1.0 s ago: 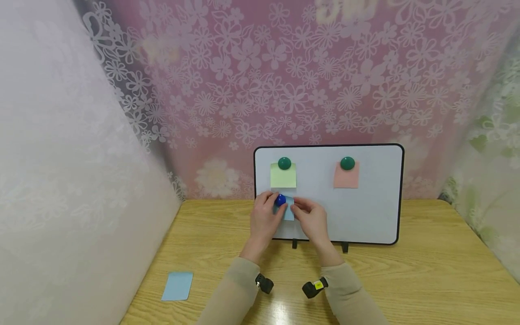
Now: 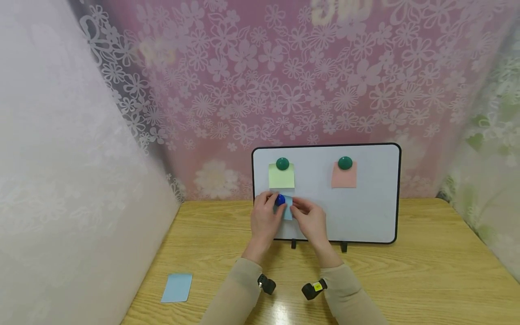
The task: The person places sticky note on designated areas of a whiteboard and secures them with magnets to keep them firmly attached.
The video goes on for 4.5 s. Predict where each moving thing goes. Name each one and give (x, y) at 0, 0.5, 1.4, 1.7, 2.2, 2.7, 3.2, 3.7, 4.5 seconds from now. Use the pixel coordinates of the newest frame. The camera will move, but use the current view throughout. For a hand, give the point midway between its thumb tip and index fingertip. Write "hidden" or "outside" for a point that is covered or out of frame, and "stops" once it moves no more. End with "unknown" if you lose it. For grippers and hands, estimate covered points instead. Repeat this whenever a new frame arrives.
left hand: (287, 198) (287, 198) (287, 200) (286, 203) (271, 218) (253, 236) (229, 244) (199, 254) (183, 269)
right hand: (296, 202) (297, 203) (298, 204) (291, 210) (281, 237) (278, 262) (267, 264) (253, 263) (248, 264)

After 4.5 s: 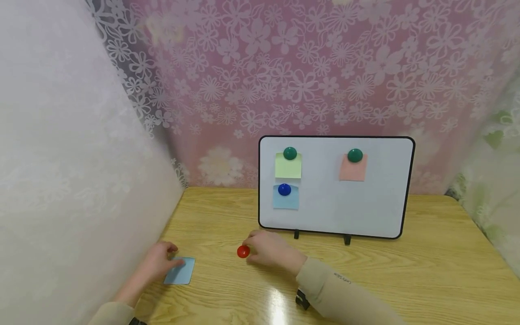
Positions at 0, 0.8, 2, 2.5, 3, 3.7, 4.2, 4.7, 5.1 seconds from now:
light blue sticky note: (180, 271) (180, 271) (181, 270) (180, 270) (180, 271) (188, 264) (191, 257) (194, 252) (198, 249)
left hand: (187, 255) (184, 261) (184, 262) (184, 261) (182, 260) (185, 256) (187, 248) (192, 241) (196, 236)

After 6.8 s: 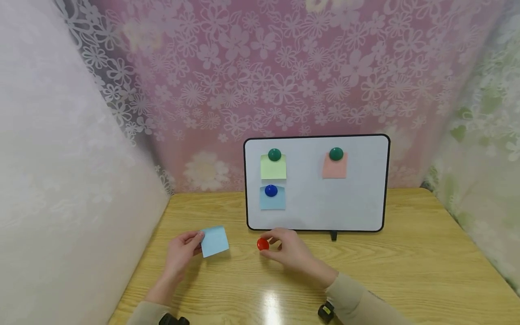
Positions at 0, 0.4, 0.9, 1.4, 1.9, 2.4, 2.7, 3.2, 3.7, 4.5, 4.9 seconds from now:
light blue sticky note: (214, 242) (225, 242) (241, 243) (262, 244) (281, 246) (294, 244) (305, 240) (322, 231) (331, 221) (335, 213) (335, 208)
red round magnet: (262, 245) (272, 246) (289, 239) (303, 233) (316, 226) (322, 222) (326, 219) (340, 214) (349, 208) (345, 206) (339, 203)
left hand: (210, 233) (221, 233) (238, 233) (258, 234) (277, 233) (291, 231) (300, 227) (316, 218) (327, 209) (332, 201) (333, 195)
right hand: (266, 245) (275, 246) (291, 240) (306, 233) (319, 226) (325, 223) (329, 221) (343, 214) (352, 208) (349, 206) (343, 203)

